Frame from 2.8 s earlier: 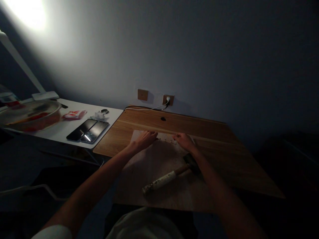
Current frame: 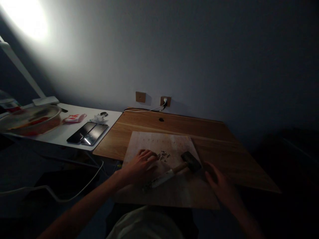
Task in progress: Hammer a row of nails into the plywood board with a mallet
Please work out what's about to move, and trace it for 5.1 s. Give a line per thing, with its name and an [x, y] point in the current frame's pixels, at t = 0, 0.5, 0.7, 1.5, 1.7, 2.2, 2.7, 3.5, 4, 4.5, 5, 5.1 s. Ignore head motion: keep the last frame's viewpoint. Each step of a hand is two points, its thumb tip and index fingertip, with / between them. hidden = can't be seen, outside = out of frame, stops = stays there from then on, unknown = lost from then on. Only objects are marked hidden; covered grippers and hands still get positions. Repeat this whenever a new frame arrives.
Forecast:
rubber mallet with wooden handle: [173, 172] [173, 172] [173, 172] [173, 172] [173, 172] [173, 172] [173, 172] [203, 178] [210, 173] [208, 166] stops
plywood board: [162, 165] [156, 163] [143, 159] [131, 154] [131, 155] [156, 163] [163, 166] stops
left hand: [156, 167]/[160, 162] [134, 176]/[138, 169] [120, 165]/[123, 160] [101, 148]/[100, 145] [103, 149]/[100, 145] [128, 158]/[127, 153] [145, 154]/[146, 151] [164, 148]/[166, 149] [182, 143]/[185, 143] [184, 144]/[186, 143] stops
right hand: [206, 170]/[203, 163] [197, 172]/[195, 165] [180, 169]/[179, 160] [168, 169]/[168, 162] [168, 169]/[168, 162] [196, 175]/[197, 168] [200, 180]/[200, 173] [195, 176]/[198, 168] [200, 171]/[202, 164] [200, 171]/[202, 163] [200, 169]/[201, 164] [199, 167]/[199, 164]

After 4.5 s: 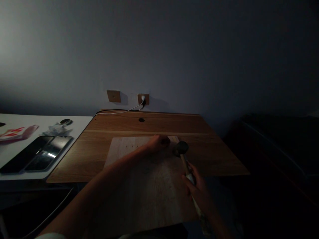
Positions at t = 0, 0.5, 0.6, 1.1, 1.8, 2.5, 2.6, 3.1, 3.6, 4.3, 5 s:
rubber mallet with wooden handle: [190, 177] [190, 176] [190, 177] [190, 175] [186, 169] [183, 167] [183, 168] [183, 167] [183, 168] [183, 168] [187, 172]
left hand: [166, 146]/[169, 144] [166, 146]/[169, 144] [167, 146]/[169, 144] [165, 147]/[169, 143] [166, 146]/[168, 145] [165, 146]/[168, 145] [166, 146]/[168, 145] [165, 147]/[167, 146] [166, 146]/[167, 145] [165, 145]/[167, 144] [151, 159]/[155, 159]
right hand: [183, 174]/[185, 163] [183, 171]/[184, 164] [182, 170]/[182, 164] [181, 169]/[182, 165] [179, 159]/[179, 160] [177, 157]/[178, 159] [176, 158]/[177, 159] [176, 158]/[177, 160] [176, 158]/[177, 161] [176, 158]/[176, 159] [179, 162]/[179, 161]

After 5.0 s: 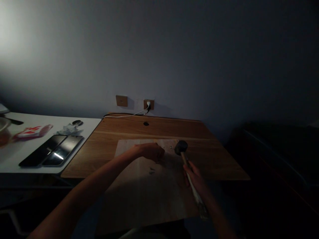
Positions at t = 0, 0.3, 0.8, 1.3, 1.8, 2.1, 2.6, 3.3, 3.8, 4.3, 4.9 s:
rubber mallet with wooden handle: [189, 173] [189, 173] [189, 173] [188, 173] [178, 168] [178, 167] [179, 168] [179, 169] [185, 170] stops
left hand: [156, 160]/[159, 160] [158, 162]/[160, 161] [160, 147]/[164, 147] [161, 148]/[164, 146] [161, 148]/[163, 147] [161, 148]/[163, 147] [162, 149]/[162, 148] [162, 148]/[164, 147] [160, 167]/[158, 163] [155, 148]/[157, 146] [155, 146]/[158, 145]
right hand: [182, 164]/[182, 164] [183, 163]/[182, 162] [183, 164]/[182, 163] [183, 163]/[182, 162] [172, 158]/[173, 163] [172, 158]/[172, 161] [172, 159]/[172, 161] [172, 159]/[172, 162] [178, 160]/[178, 163] stops

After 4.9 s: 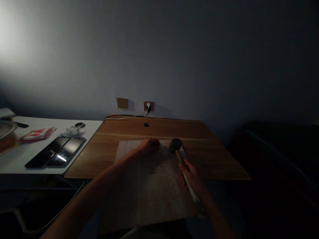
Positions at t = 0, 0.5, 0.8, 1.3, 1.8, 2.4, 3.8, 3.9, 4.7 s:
rubber mallet with wooden handle: [185, 172] [179, 171] [175, 166] [174, 167] [175, 167] [176, 169] [167, 166] [167, 166] [175, 168]
left hand: [155, 147]/[158, 146] [156, 148]/[158, 147] [157, 148]/[158, 147] [156, 149]/[159, 148] [152, 162]/[152, 160] [149, 147]/[152, 149] [150, 149]/[154, 143] [150, 149]/[153, 144] [145, 147]/[150, 147]
right hand: [178, 163]/[179, 166] [173, 162]/[174, 166] [169, 158]/[170, 162] [167, 159]/[168, 162] [168, 159]/[168, 162] [168, 161]/[171, 165] [159, 159]/[160, 158] [160, 159]/[161, 158] [167, 161]/[170, 165]

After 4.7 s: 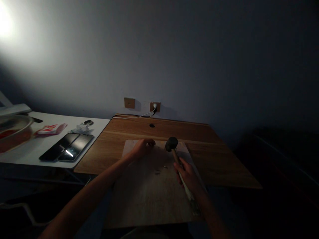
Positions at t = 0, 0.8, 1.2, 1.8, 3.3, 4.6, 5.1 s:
rubber mallet with wooden handle: [181, 170] [176, 172] [170, 168] [173, 168] [165, 166] [174, 167] [172, 168]
left hand: [151, 148]/[155, 147] [149, 149]/[154, 148] [150, 149]/[155, 143] [153, 153]/[155, 147] [145, 149]/[151, 145] [151, 162]/[153, 164] [140, 151]/[144, 152]
right hand: [173, 162]/[176, 167] [168, 163]/[169, 166] [163, 161]/[162, 160] [166, 160]/[165, 161] [158, 159]/[158, 160] [167, 159]/[168, 162] [165, 160]/[165, 162]

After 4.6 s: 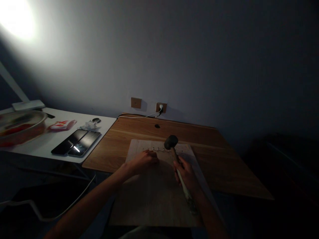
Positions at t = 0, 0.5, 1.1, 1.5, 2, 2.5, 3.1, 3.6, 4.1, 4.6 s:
rubber mallet with wooden handle: [180, 169] [177, 169] [171, 169] [165, 168] [163, 166] [175, 166] [177, 167] [177, 168] [173, 170] [158, 165]
small metal nail: hidden [162, 175] [162, 175] hidden hidden hidden hidden [154, 165] [144, 147] [144, 147]
left hand: [156, 163]/[158, 165] [145, 151]/[148, 152] [149, 149]/[151, 149] [146, 149]/[151, 142] [146, 150]/[150, 141] [157, 167]/[160, 159] [160, 180]/[159, 180] [152, 165]/[153, 166] [141, 148]/[145, 147] [141, 149]/[145, 141]
right hand: [172, 160]/[174, 164] [171, 161]/[171, 164] [165, 161]/[165, 163] [159, 160]/[159, 164] [156, 161]/[155, 162] [168, 158]/[168, 160] [171, 159]/[171, 162] [170, 160]/[170, 163] [166, 160]/[167, 163] [151, 159]/[151, 161]

